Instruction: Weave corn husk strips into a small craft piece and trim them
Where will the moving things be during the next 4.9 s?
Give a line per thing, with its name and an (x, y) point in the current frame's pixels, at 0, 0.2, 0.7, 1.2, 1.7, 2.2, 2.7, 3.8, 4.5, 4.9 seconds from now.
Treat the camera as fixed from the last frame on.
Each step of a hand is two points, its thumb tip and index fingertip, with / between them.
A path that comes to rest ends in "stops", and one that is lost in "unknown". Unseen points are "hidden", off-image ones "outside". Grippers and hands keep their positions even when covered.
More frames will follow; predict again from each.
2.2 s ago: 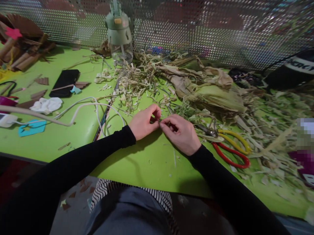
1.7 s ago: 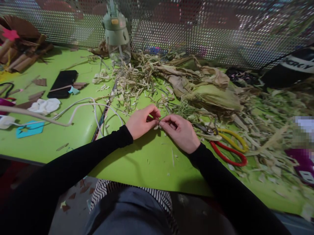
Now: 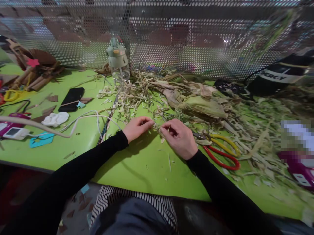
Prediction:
small woven corn husk piece: (157, 127) (157, 128) (159, 134) (161, 133) (161, 136) stops
left hand: (155, 122)/(154, 124) (157, 128)/(158, 128) (154, 130)/(161, 133) (163, 135)/(159, 136) (161, 133)/(160, 133) (158, 139)/(160, 137) (159, 134)/(158, 134) stops
right hand: (162, 128)/(162, 131) (159, 130)/(159, 132) (162, 133)/(162, 133) (165, 131)/(165, 133) (163, 135)/(163, 137) (162, 135)/(161, 137) (163, 133)/(163, 135) (161, 133)/(163, 134) (161, 134)/(161, 134) (161, 132)/(164, 132)

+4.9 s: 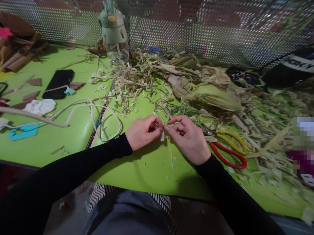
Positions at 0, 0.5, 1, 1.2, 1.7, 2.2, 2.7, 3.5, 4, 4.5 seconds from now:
small woven corn husk piece: (163, 130) (163, 129) (163, 130) (162, 130) (164, 129) (161, 126) (161, 124) (169, 124) (167, 122) (166, 122)
left hand: (163, 129)/(161, 128) (162, 128)/(160, 127) (162, 130)/(160, 129) (162, 129)/(160, 128) (163, 129)/(160, 128) (161, 129)/(159, 129) (158, 125)/(157, 127) (163, 126)/(165, 120) (163, 124)/(165, 122) (162, 127)/(164, 123)
right hand: (165, 126)/(167, 126) (164, 128)/(163, 128) (163, 130)/(164, 131) (163, 129)/(164, 131) (164, 125)/(164, 127) (162, 126)/(162, 129) (164, 127)/(164, 125) (172, 122)/(172, 125) (174, 120)/(169, 120) (170, 122)/(170, 124)

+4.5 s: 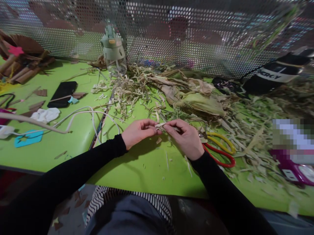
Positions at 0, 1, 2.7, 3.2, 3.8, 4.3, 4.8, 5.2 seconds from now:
scissors with red and yellow handles: (210, 142) (210, 142) (228, 147) (237, 140) (229, 134) (200, 142) stops
left hand: (157, 130)/(159, 127) (163, 135)/(157, 134) (156, 128)/(158, 128) (155, 126)/(155, 127) (157, 125)/(157, 127) (161, 131)/(159, 132) stops
right hand: (163, 126)/(164, 128) (162, 127)/(164, 129) (253, 155)/(248, 154) (240, 151)/(256, 147) (214, 145)/(227, 139) (191, 153)/(201, 144) (189, 152)/(199, 145) (190, 153)/(200, 149)

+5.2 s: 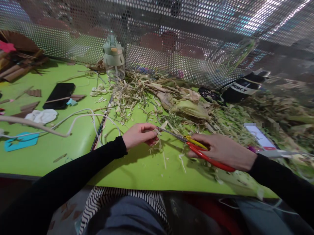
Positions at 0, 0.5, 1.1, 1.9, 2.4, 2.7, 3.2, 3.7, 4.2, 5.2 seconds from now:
small woven corn husk piece: (157, 131) (157, 129) (157, 131) (154, 122) (157, 126) (161, 132) (162, 134) (162, 135) (163, 141) (148, 111)
scissors with red and yellow handles: (191, 143) (191, 144) (185, 143) (187, 149) (184, 158) (182, 157) (183, 157) (184, 155) (181, 157) (179, 146)
left hand: (158, 133)/(159, 133) (155, 128)/(158, 129) (159, 132)/(158, 132) (154, 121)/(152, 120) (157, 125)/(155, 124) (161, 133)/(159, 129) (162, 135)/(158, 132) (163, 135)/(159, 133) (164, 145)/(169, 131) (149, 112)/(144, 111)
right hand: (184, 152)/(192, 148) (183, 150)/(190, 150) (177, 152)/(185, 146) (189, 154)/(177, 153) (182, 159)/(179, 168) (182, 161)/(180, 169) (182, 162)/(185, 171) (187, 161)/(178, 165) (185, 163)/(177, 172) (181, 150)/(171, 155)

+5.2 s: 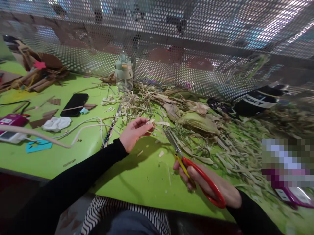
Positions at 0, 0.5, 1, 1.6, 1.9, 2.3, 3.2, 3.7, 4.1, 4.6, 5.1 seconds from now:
small woven corn husk piece: (153, 123) (157, 127) (158, 129) (159, 130) (151, 124) (154, 128) (157, 131) (153, 127) (158, 135) (157, 141) (159, 139)
scissors with red and yellow handles: (184, 161) (182, 158) (181, 156) (183, 157) (185, 165) (178, 167) (169, 166) (176, 172) (199, 152) (179, 136) (180, 136)
left hand: (153, 124)/(149, 123) (156, 130)/(151, 127) (158, 133)/(154, 130) (159, 134)/(154, 131) (152, 127)/(147, 125) (155, 131)/(151, 128) (158, 134)/(154, 130) (154, 129)/(151, 127) (156, 138)/(155, 131) (161, 146)/(157, 141) (162, 140)/(157, 137)
right hand: (184, 166)/(176, 170) (183, 161)/(175, 167) (183, 159)/(174, 165) (188, 159)/(181, 170) (190, 171)/(178, 175) (174, 176)/(179, 179) (161, 175)/(176, 178) (171, 187)/(180, 179) (180, 158)/(187, 158) (159, 141)/(166, 142) (161, 142)/(167, 140)

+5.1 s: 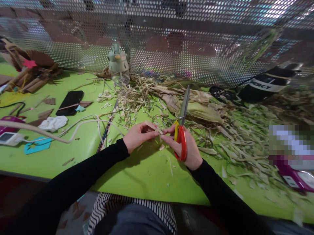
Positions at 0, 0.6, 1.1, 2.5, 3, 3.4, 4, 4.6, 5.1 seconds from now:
small woven corn husk piece: (159, 132) (161, 135) (159, 137) (161, 138) (161, 141) (160, 144) (161, 141) (161, 138) (161, 144)
scissors with red and yellow handles: (181, 127) (176, 133) (171, 137) (180, 134) (172, 139) (174, 137) (179, 134) (179, 134) (175, 143)
left hand: (161, 133)/(157, 130) (163, 137)/(158, 135) (161, 137)/(157, 138) (162, 139)/(158, 138) (162, 141)/(159, 141) (161, 140)/(158, 144) (164, 149)/(162, 143) (163, 140)/(158, 137) (162, 147)/(159, 146)
right hand: (161, 136)/(167, 133) (161, 138)/(168, 134) (163, 141)/(169, 137) (163, 139)/(171, 136) (163, 144)/(169, 140) (160, 142)/(167, 138) (163, 138)/(170, 135) (162, 140)/(170, 134) (162, 145)/(168, 141)

